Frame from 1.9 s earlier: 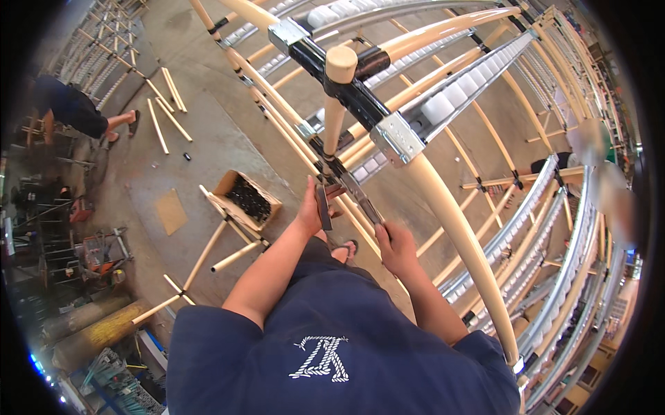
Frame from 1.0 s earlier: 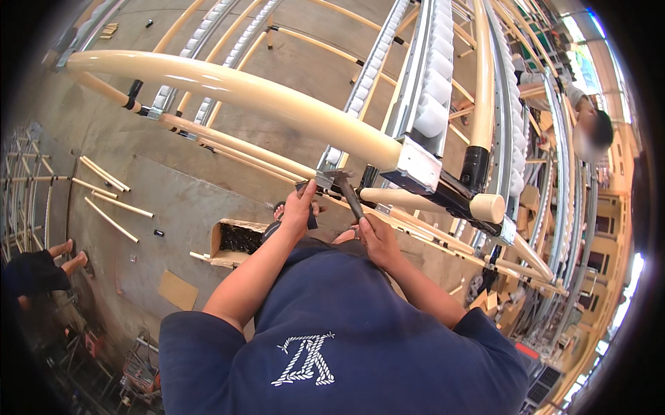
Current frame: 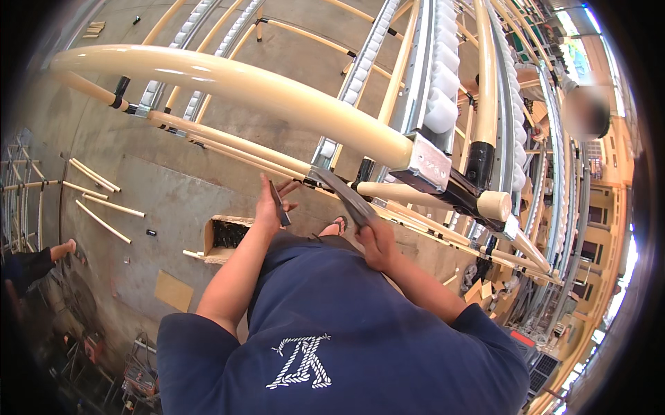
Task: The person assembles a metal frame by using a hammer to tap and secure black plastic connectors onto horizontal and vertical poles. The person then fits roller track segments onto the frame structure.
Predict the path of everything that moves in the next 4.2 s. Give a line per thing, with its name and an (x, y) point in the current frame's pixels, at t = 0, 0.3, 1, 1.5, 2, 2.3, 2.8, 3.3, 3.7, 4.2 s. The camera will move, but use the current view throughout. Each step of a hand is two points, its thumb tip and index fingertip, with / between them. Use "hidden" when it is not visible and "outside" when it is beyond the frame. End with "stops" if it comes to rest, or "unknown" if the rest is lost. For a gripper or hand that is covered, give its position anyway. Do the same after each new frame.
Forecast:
steel hammer with dark grip: (349, 199) (355, 192) (365, 225) (348, 195) (338, 194) (332, 192) (349, 220) (308, 223) (226, 156) (169, 120)
short square metal tube: (279, 203) (233, 202) (236, 221) (230, 222) (235, 214) (240, 219) (253, 203) (224, 229) (202, 229) (178, 206)
left hand: (260, 175)/(289, 181) (237, 191)/(244, 200) (243, 211)/(245, 224) (237, 214)/(237, 228) (245, 206)/(243, 221) (249, 212)/(242, 228) (263, 200)/(256, 212) (231, 230)/(224, 234) (207, 230)/(206, 231) (183, 204)/(183, 208)
right hand: (360, 223)/(357, 230) (361, 218)/(357, 227) (357, 226)/(351, 229) (361, 222)/(354, 234) (354, 217)/(352, 229) (350, 213)/(349, 228) (364, 239)/(362, 243) (332, 239)/(330, 237) (249, 182)/(253, 187) (178, 129)/(188, 139)

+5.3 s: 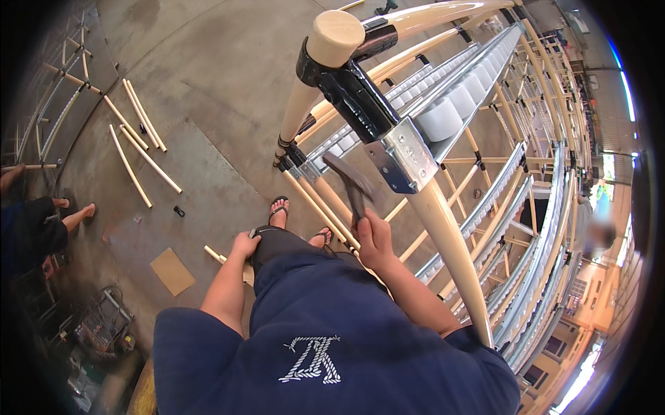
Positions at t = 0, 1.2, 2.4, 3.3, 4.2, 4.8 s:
steel hammer with dark grip: (353, 190) (349, 200) (338, 192) hidden (384, 353) (445, 372)
short square metal tube: (253, 233) (254, 232) (252, 218) hidden (392, 307) (442, 346)
left hand: (259, 237)/(252, 237) (262, 235)/(254, 235) (257, 222)/(250, 224) (254, 202)/(249, 202) (388, 317)/(385, 306) (438, 351)/(439, 347)
right hand: (358, 217)/(356, 224) (354, 223)/(355, 227) (348, 220)/(347, 230) (339, 289)/(343, 281) (375, 362)/(371, 362) (439, 375)/(435, 375)

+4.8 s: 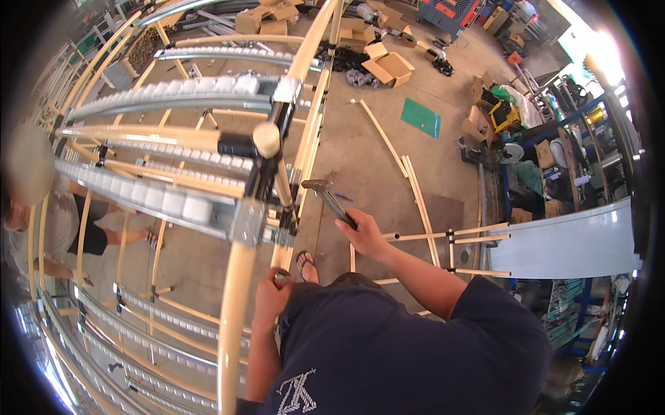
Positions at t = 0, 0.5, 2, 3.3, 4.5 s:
steel hammer with dark grip: (330, 201) (339, 130) outside (376, 62) hidden
short square metal tube: (281, 278) (305, 238) (307, 103) (322, 59) (259, 88)
left hand: (293, 278)/(286, 278) (320, 235)/(314, 234) (314, 98)/(306, 102) (327, 59)/(319, 65) (262, 83)/(266, 89)
right hand: (339, 222)/(344, 222) (343, 148)/(348, 157) outside (379, 66)/(382, 68) (271, 36)/(275, 33)

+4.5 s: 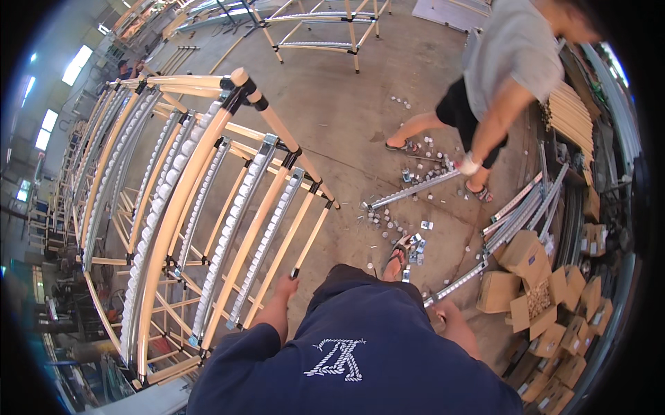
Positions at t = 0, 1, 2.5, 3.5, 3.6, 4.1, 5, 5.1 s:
steel hammer with dark grip: hidden (394, 172) (292, 128) (288, 126) (289, 125) (292, 124) (299, 122) (288, 116)
short square metal tube: (294, 274) (258, 182) (253, 179) (253, 180) (253, 180) (257, 178) (260, 166) (259, 167)
left hand: (298, 279)/(292, 281) (258, 188)/(253, 188) (255, 184)/(252, 188) (256, 183)/(255, 189) (257, 184)/(256, 190) (259, 184)/(257, 189) (262, 169)/(258, 174) (259, 169)/(256, 174)
right hand: (429, 307)/(436, 313) (401, 183)/(410, 187) (334, 130)/(328, 126) (332, 128)/(329, 126) (333, 126)/(331, 124) (330, 124)/(330, 123) (317, 121)/(325, 124) (306, 114)/(313, 118)

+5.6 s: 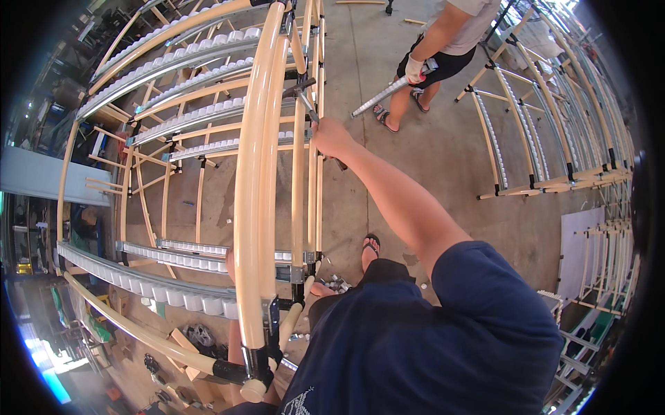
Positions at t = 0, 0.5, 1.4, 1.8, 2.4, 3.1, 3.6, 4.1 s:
steel hammer with dark grip: (306, 104) (307, 104) (340, 216) (322, 271) (322, 256) (325, 259) (321, 204) (318, 140)
short square metal tube: (253, 247) (243, 248) hidden hidden (226, 254) (224, 255) hidden hidden
left hand: (254, 251)/(247, 252) (248, 246)/(241, 248) (226, 244)/(230, 256) (228, 242)/(231, 256) (227, 237)/(229, 249) (227, 241)/(229, 253) stops
right hand: (313, 121)/(321, 132) (314, 118)/(320, 132) (356, 232)/(363, 236) (339, 269)/(346, 270) (336, 260)/(344, 267) (340, 260)/(349, 264) (335, 215)/(341, 225) (324, 156)/(326, 166)

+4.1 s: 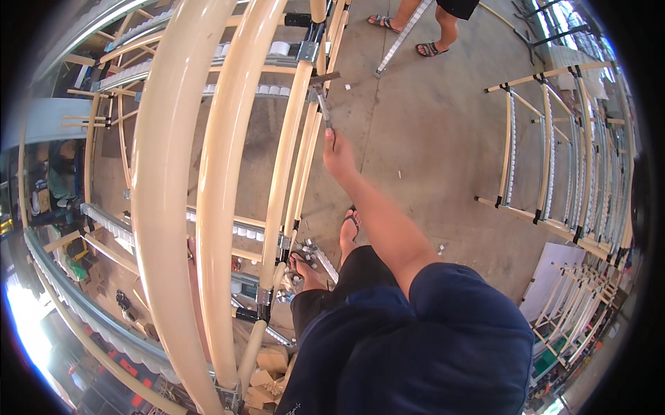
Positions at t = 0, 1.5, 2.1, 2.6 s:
steel hammer with dark grip: (323, 104) hidden (377, 225) (380, 241)
left hand: (189, 236)/(192, 245) (170, 221)/(174, 231) (159, 220)/(169, 233) (156, 212)/(164, 225)
right hand: (327, 128)/(325, 137) (370, 223)/(378, 229) (378, 237)/(384, 244) (383, 256)/(387, 262)

